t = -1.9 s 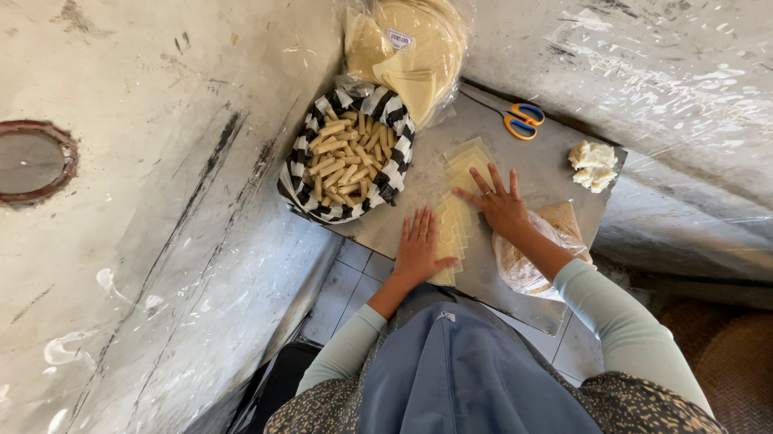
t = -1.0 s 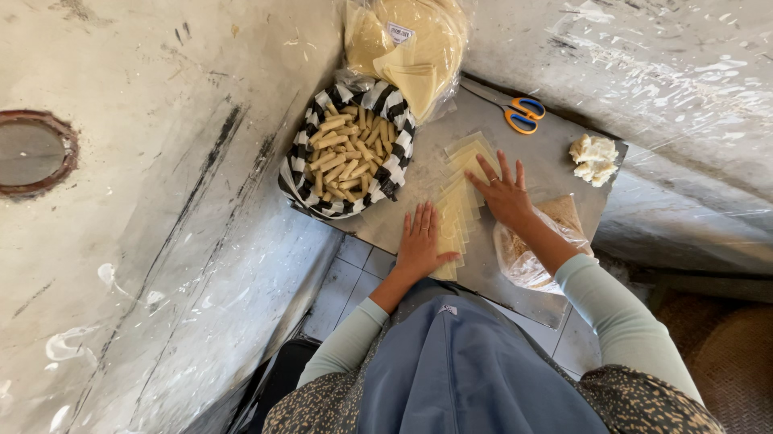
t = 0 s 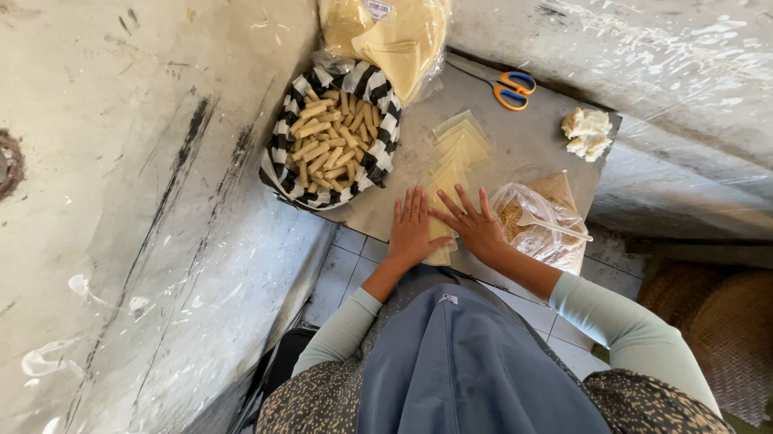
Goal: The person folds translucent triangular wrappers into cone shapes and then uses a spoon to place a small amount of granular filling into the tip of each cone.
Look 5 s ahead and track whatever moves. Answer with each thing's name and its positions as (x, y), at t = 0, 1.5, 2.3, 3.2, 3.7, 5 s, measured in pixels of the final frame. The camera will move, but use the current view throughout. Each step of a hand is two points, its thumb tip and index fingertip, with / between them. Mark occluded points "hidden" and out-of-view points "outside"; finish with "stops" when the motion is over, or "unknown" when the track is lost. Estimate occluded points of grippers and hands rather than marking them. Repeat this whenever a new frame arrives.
left hand: (452, 241)/(421, 194) (452, 189)/(447, 158) (441, 176)/(445, 152) stops
right hand: (457, 229)/(429, 208) (477, 185)/(452, 162) (496, 161)/(462, 143) (602, 156)/(588, 120) (530, 171)/(500, 154) (492, 138)/(455, 128)

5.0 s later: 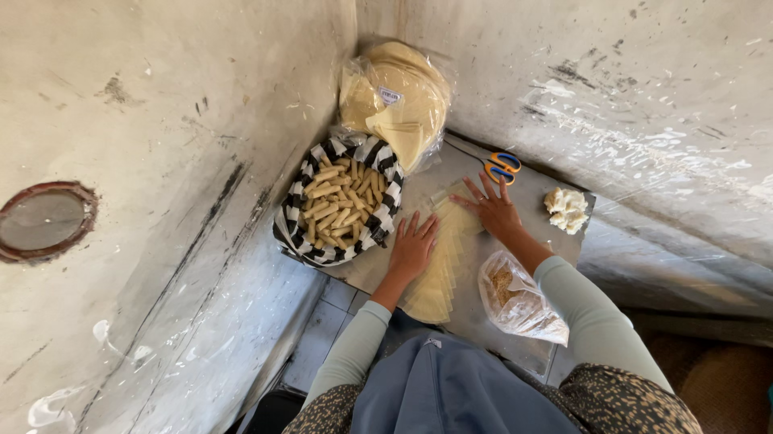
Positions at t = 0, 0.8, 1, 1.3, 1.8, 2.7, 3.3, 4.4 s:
right hand: (484, 208)/(450, 196) (483, 219)/(457, 195) (486, 216)/(467, 188) (479, 224)/(458, 195) (476, 214)/(447, 191) (480, 247)/(463, 218) (483, 217)/(451, 198) (443, 277)/(447, 249)

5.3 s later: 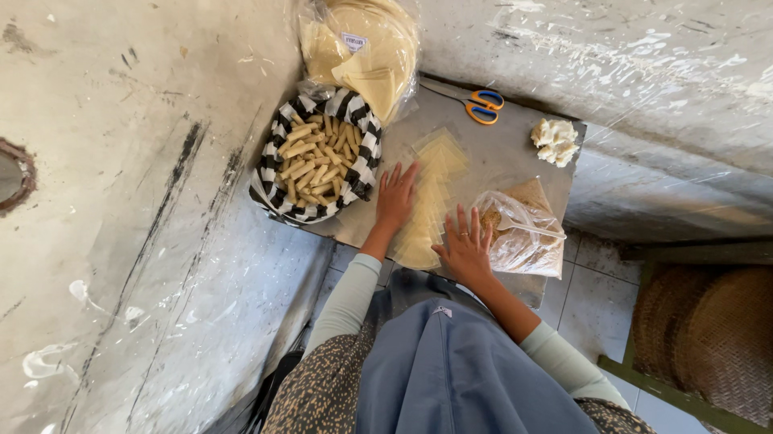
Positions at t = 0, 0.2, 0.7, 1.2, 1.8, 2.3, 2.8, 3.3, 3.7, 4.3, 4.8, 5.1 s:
white plastic spoon: (529, 229) (529, 229) (529, 229) (529, 229) (529, 229) (529, 229) (529, 229) (510, 232) (516, 235) (530, 239) (519, 246) (455, 251)
left hand: (413, 185)/(416, 163) (401, 201)/(396, 181) (406, 256)/(388, 224) (401, 257)/(386, 227) (395, 258)/(385, 230) (392, 258)/(378, 228) (394, 261)/(388, 256) (392, 258)/(388, 255) (394, 256)/(391, 255) (390, 259)/(378, 250) (393, 258)/(384, 255) (392, 257)/(385, 255)
right hand: (433, 246)/(445, 216) (428, 271)/(429, 240) (433, 262)/(412, 253) (414, 290)/(419, 262) (437, 296)/(425, 265) (446, 319)/(435, 296) (518, 250)/(529, 252) (519, 231)/(512, 233) (528, 234)/(519, 236) (550, 241)/(537, 242) (552, 253)/(535, 252) (486, 251)/(471, 255)

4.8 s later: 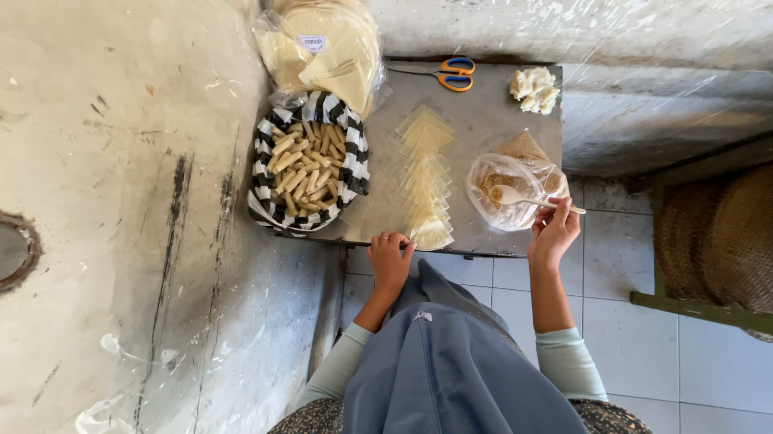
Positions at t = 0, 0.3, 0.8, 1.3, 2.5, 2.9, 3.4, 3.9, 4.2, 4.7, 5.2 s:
white plastic spoon: (535, 201) (473, 222) (451, 234) (451, 247) (526, 188) stops
left hand: (415, 243)/(406, 243) (414, 242)/(406, 242) (412, 243)/(405, 237) (412, 242)/(405, 232) (419, 257)/(411, 231) (415, 253)/(417, 243) (421, 236)/(418, 233) (422, 235)/(412, 230) (422, 235)/(417, 233) (424, 232)/(417, 231) (425, 232)/(421, 228)
right hand: (569, 199)/(552, 202) (503, 214)/(490, 221) (459, 230)/(455, 231) (458, 250)/(452, 243) (458, 245)/(465, 237) (439, 242)/(444, 237) (432, 244)/(435, 229) (434, 237)/(438, 233) (436, 239)/(434, 234) (437, 231)/(441, 232) (436, 236)/(435, 230)

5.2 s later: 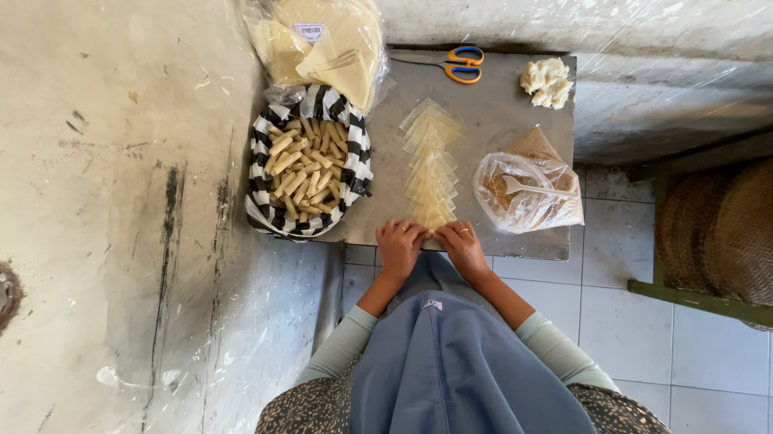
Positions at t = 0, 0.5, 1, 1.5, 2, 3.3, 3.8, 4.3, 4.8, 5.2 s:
white plastic spoon: (536, 189) (536, 189) (536, 189) (536, 189) (536, 189) (535, 189) (536, 191) (543, 198) (460, 229) (455, 240)
translucent triangular wrapper: (431, 235) (430, 237) (432, 223) (433, 214) (450, 195) (298, 178) hidden hidden hidden hidden
left hand: (429, 234)/(425, 229) (426, 235)/(418, 232) (429, 213)/(420, 201) (428, 227)/(414, 207) (425, 222)/(414, 203) (310, 177)/(300, 175) (414, 237)/(397, 228) (418, 239)/(408, 233) (416, 241)/(406, 226) (417, 240)/(407, 225)
right hand: (440, 238)/(439, 232) (438, 235)/(440, 230) (447, 228)/(443, 202) (446, 216)/(445, 205) (455, 202)/(457, 194) (561, 191)/(570, 180) (551, 191)/(543, 189) (573, 201)/(560, 201) (484, 225)/(474, 225) (470, 240)/(461, 236)

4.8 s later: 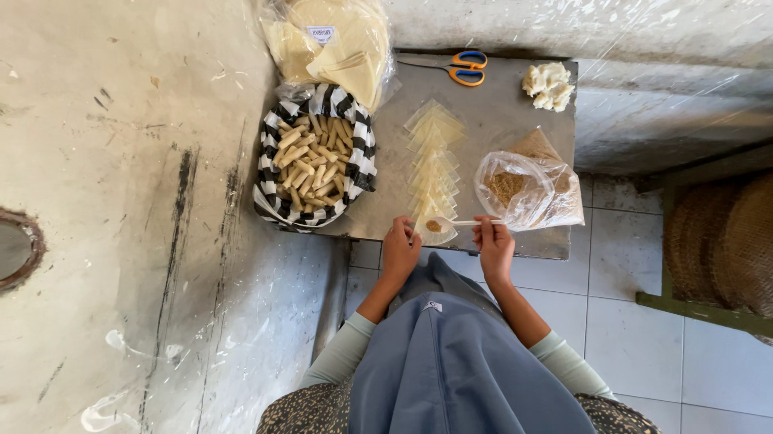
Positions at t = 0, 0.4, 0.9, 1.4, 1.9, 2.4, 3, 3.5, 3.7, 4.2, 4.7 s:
white plastic spoon: (463, 223) (457, 233) (468, 219) (537, 187) stops
left hand: (419, 235)/(409, 220) (419, 234)/(410, 219) (418, 234)/(408, 219) (362, 213)/(351, 214) (406, 226)/(406, 217) (426, 231)/(422, 231) (422, 236)/(405, 226) (426, 234)/(416, 225) (423, 233)/(413, 221) (424, 247)/(421, 228) (426, 228)/(424, 225)
right hand: (486, 220)/(476, 220) (472, 234)/(463, 230) (494, 215)/(482, 215) (559, 191)/(557, 186) (529, 220)/(548, 205) (444, 231)/(444, 229) (449, 231)/(463, 223) (446, 233)/(460, 224) (447, 231)/(462, 220) (438, 237)/(441, 223) (434, 235)/(434, 227)

